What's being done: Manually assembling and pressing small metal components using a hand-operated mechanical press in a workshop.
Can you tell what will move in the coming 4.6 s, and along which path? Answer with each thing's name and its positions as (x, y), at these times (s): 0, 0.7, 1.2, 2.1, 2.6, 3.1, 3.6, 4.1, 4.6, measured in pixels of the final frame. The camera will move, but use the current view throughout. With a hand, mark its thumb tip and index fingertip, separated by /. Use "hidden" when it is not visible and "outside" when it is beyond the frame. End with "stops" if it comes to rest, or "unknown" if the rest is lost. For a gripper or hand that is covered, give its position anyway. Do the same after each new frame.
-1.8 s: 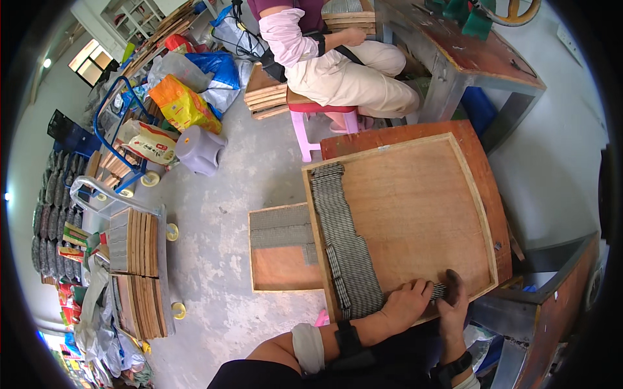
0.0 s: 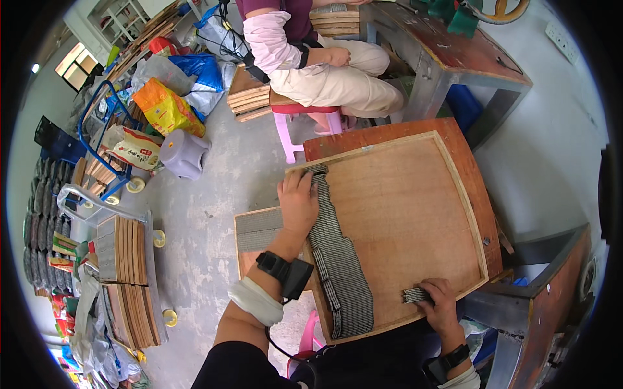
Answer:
small bunch of grey metal strips: (318, 170) (316, 170) (316, 170) (323, 177) (347, 170) (397, 224) hidden hidden hidden
left hand: (318, 188)/(311, 172) (311, 171)/(313, 164) (316, 172)/(311, 166) (322, 173)/(317, 160) (340, 174)/(335, 164) (389, 228)/(385, 222) (407, 296)/(421, 272) (402, 296)/(413, 270) (404, 298)/(414, 273)

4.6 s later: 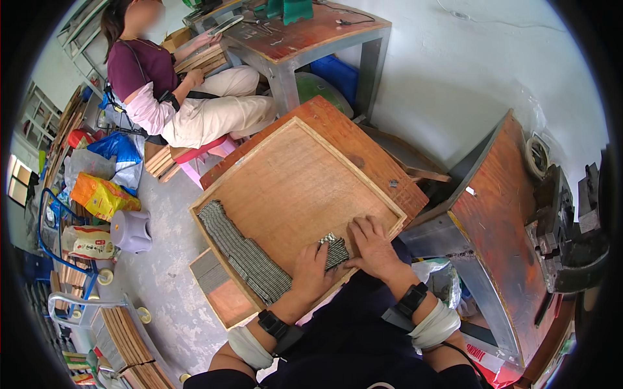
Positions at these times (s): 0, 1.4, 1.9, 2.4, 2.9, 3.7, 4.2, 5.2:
bundle of small grey metal strips: (335, 252) (367, 232) (479, 224) (550, 213) (554, 219) (552, 220) (556, 221) (549, 205)
left hand: (333, 269)/(327, 244) (379, 243)/(368, 227) (557, 219)/(548, 201) (550, 198)/(552, 194) (544, 201)/(549, 191) (546, 205)/(552, 195) (548, 206)/(554, 197) (544, 195)/(549, 188)
right hand: (347, 262)/(347, 227) (408, 310)/(415, 291) (420, 345)/(429, 327) (434, 344)/(443, 326) (556, 235)/(571, 226) (557, 227)/(565, 211) (558, 235)/(569, 217) (548, 219)/(563, 201)

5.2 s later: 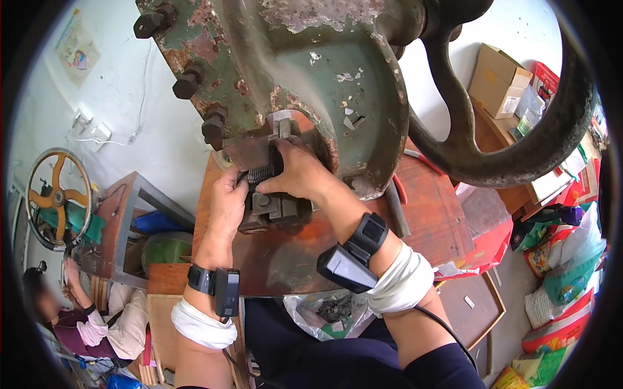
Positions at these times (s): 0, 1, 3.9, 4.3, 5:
bundle of small grey metal strips: (261, 174) (276, 170) (268, 173) (241, 261) (299, 261)
dark press handwheel with red grip: (467, 24) (467, 24) hidden (442, 10) (442, 10)
left hand: (247, 179)/(251, 162) (256, 177)/(258, 160) (265, 172)/(250, 167) (245, 266)/(235, 255) (305, 278)/(287, 247)

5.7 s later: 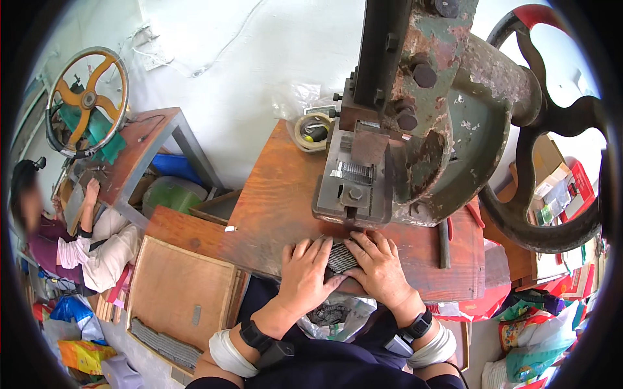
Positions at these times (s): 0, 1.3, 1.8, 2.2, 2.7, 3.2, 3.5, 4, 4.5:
bundle of small grey metal strips: (342, 258) (333, 259) (292, 293) (332, 311) hidden hidden hidden hidden hidden
bundle of small grey metal strips: hidden hidden hidden hidden (142, 325) (140, 324) (141, 323) (135, 307) (284, 239)
left hand: (341, 278)/(329, 242) (337, 264)/(339, 254) (276, 274)/(306, 283) (332, 312)/(323, 306) (138, 326)/(131, 320) (144, 331)/(140, 318) (144, 331)/(140, 320) (141, 312)/(136, 308) (274, 254)/(275, 236)
right hand: (349, 273)/(349, 243) (390, 262)/(396, 249) (394, 262)/(399, 251) (396, 259)/(398, 250) (420, 248)/(419, 239) (438, 237)/(438, 230) (444, 234)/(444, 225) (435, 247)/(435, 238) (383, 257)/(383, 249)

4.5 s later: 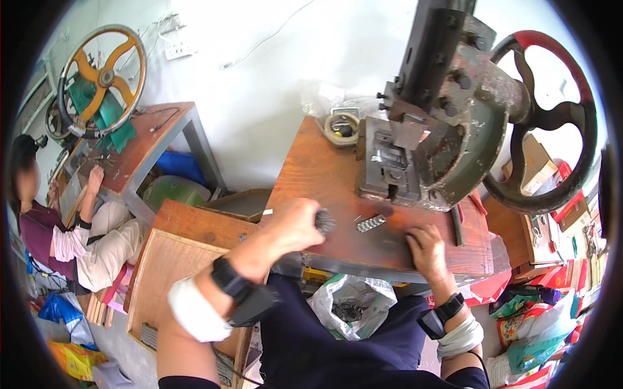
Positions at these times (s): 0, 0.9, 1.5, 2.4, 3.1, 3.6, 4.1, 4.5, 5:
bundle of small grey metal strips: (324, 221) (343, 224) (346, 223) (345, 229) (380, 153) (379, 162) (390, 159) stops
left hand: (314, 235)/(313, 219) (345, 236)/(339, 213) (342, 239)/(337, 211) (340, 243)/(336, 215) (385, 160)/(369, 153) (365, 151)/(368, 146) (369, 157)/(378, 144) (377, 156)/(377, 144) (370, 156)/(375, 143)
right hand: (409, 237)/(409, 229) (357, 237)/(355, 220) (357, 231)/(358, 206) (349, 244)/(349, 205) (378, 261)/(379, 242) (405, 215)/(412, 203) (383, 167)/(404, 152) stops

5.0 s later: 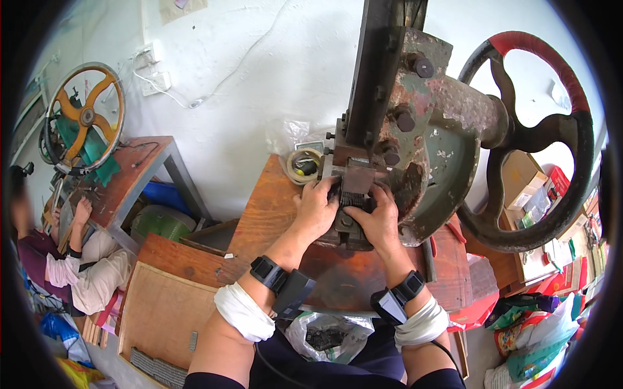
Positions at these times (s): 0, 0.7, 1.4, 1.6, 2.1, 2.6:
right hand: (347, 210)/(364, 185) (351, 211)/(357, 197) (364, 211)/(361, 201) (363, 211)/(361, 201) (360, 210)/(364, 198) (357, 210)/(363, 199)

